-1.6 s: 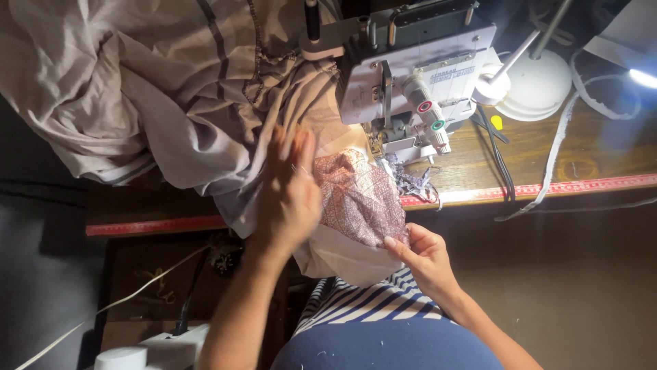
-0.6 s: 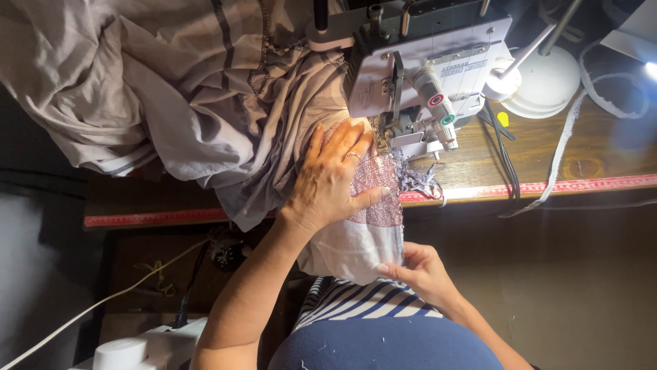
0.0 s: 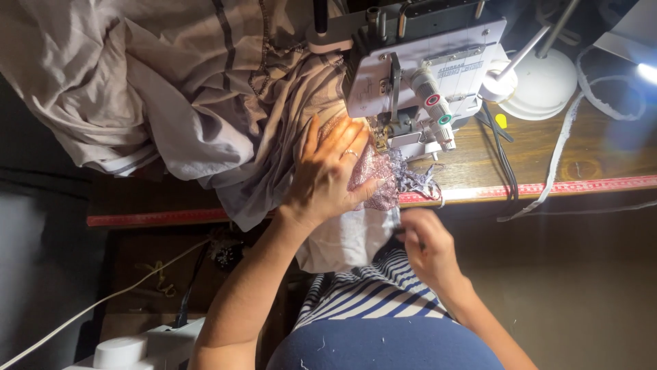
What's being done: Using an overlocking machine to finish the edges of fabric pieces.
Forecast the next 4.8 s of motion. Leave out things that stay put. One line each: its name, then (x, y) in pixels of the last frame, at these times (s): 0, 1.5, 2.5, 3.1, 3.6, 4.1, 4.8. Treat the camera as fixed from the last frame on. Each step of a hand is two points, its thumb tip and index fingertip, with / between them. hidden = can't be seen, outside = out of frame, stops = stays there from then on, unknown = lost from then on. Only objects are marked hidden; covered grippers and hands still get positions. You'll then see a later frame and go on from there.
large grey and lilac patchwork fabric: (221, 118) (211, 118) (217, 125) (222, 128) (223, 129) (219, 131) (222, 137)
pile of lilac fabric trimmings: (416, 180) (466, 167) (472, 168) stops
left hand: (382, 183)/(365, 132) (383, 184)/(357, 128) (381, 181)/(362, 129) (382, 170)/(362, 131) (384, 189)/(361, 116) (377, 184)/(361, 105) (390, 186)/(366, 125)
right hand: (407, 230)/(396, 221) (439, 186)/(445, 170) (402, 216)/(398, 210) (386, 216)/(382, 209) (376, 236)/(378, 219) (387, 249)/(395, 240) (380, 242)/(390, 239)

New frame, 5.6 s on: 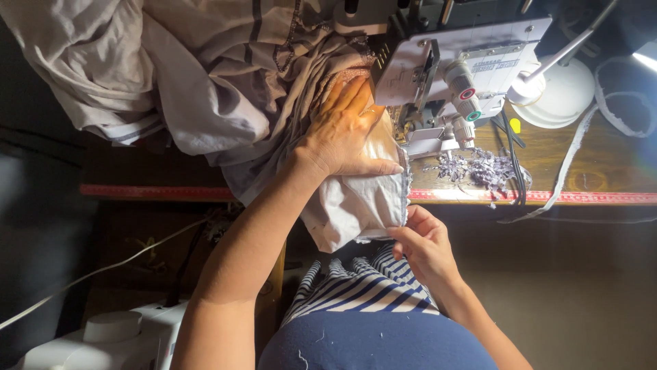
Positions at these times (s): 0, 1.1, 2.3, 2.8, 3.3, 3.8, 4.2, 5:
large grey and lilac patchwork fabric: (234, 108) (227, 112) (293, 157) (269, 111) (238, 99) (237, 105) (232, 95) (231, 99)
left hand: (400, 173)/(385, 101) (342, 152)/(343, 132) (26, 82)/outside outside (353, 154)/(362, 111) (388, 170)/(379, 117) (390, 172)/(379, 116) (395, 179)/(378, 115)
right hand: (386, 228)/(396, 222) (407, 212)/(410, 204) (467, 288)/(419, 262) (416, 276)/(403, 266) (423, 270)/(420, 273) (423, 274)/(418, 277) (411, 274)/(413, 281) (407, 273)/(408, 282)

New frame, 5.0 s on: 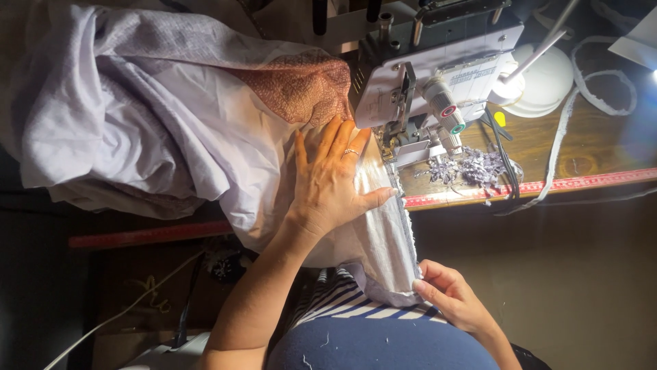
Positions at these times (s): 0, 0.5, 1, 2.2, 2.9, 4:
large grey and lilac patchwork fabric: (216, 134) (217, 136) (218, 139) (216, 148) (218, 142) (225, 145)
left hand: (393, 193)/(367, 131) (397, 199)/(365, 129) (394, 196)/(367, 143) (392, 191)/(359, 126) (389, 189)/(365, 117) (398, 205)/(369, 125)
right hand: (416, 282)/(418, 291) (418, 279)/(417, 283) (417, 278)/(414, 284) (412, 275)/(416, 287) (410, 270)/(408, 279) (419, 259)/(417, 266)

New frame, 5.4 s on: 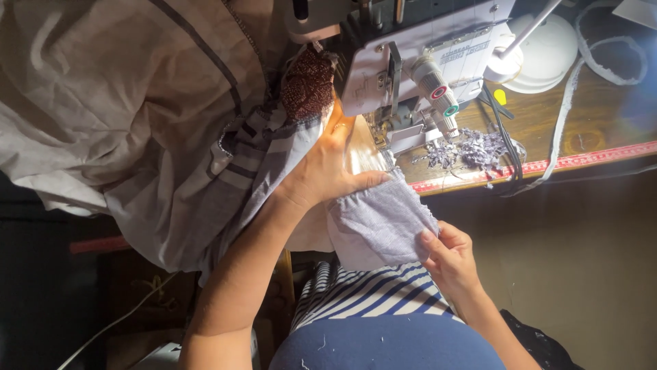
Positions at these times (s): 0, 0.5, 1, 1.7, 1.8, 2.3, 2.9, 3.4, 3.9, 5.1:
left hand: (390, 182)/(357, 105) (393, 177)/(357, 94) (378, 174)/(354, 78) (385, 172)/(357, 130) (388, 173)/(359, 122) (386, 184)/(354, 105) (379, 183)/(351, 100) (392, 182)/(365, 132) (382, 178)/(361, 129) (371, 159)/(349, 102)
right hand: (426, 231)/(423, 239) (431, 216)/(428, 224) (408, 226)/(413, 232) (401, 242)/(392, 239) (405, 238)/(403, 235) (384, 226)/(386, 222) (391, 215)/(405, 218) (411, 200)/(408, 202) (399, 212)/(399, 214) (395, 194)/(396, 198)

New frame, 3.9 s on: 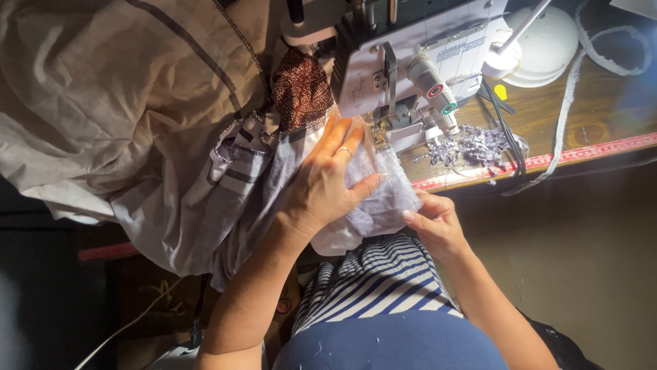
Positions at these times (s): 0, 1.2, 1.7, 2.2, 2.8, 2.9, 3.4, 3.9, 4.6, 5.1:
large grey and lilac patchwork fabric: (210, 139) (206, 137) (199, 129) (228, 104) (198, 124) (198, 130) (201, 129) (203, 131) (204, 126) (206, 126)
left hand: (382, 178)/(360, 131) (371, 160)/(347, 103) (304, 208)/(227, 186) unknown
right hand: (400, 212)/(401, 214) (397, 194)/(398, 198) (372, 213)/(363, 208) (423, 250)/(415, 248) (394, 230)/(382, 216) (391, 230)/(396, 222) (395, 239)/(398, 238) (405, 237)/(405, 235) (391, 223)/(388, 212) (399, 213)/(398, 212)

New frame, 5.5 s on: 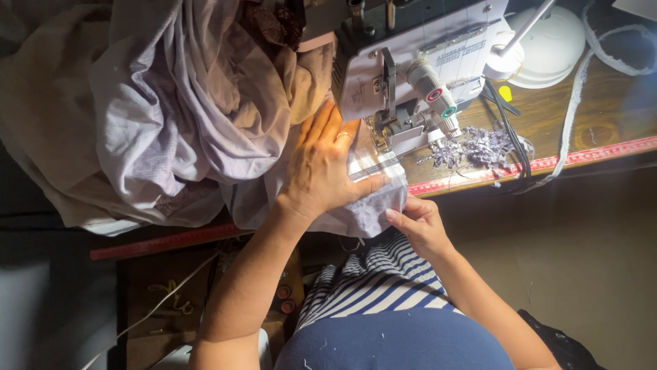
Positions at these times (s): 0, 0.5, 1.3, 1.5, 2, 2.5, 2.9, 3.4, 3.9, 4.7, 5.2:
large grey and lilac patchwork fabric: (205, 123) (204, 120) (182, 125) (179, 139) (227, 120) (241, 126) (164, 119) (182, 113) (194, 91) (188, 121) (190, 131)
left hand: (388, 177)/(357, 115) (385, 175)/(351, 116) (371, 166)/(337, 106) (351, 158)/(325, 86) (265, 188)/(239, 188) unknown
right hand: (385, 212)/(382, 204) (387, 211)/(384, 198) (399, 198)/(392, 194) (383, 197)/(376, 195) (390, 200)/(393, 175) (390, 242)/(396, 240) (369, 258)/(365, 254) (388, 250)/(370, 250) (391, 223)/(377, 219) (382, 230)/(377, 216) (383, 229)/(381, 210)

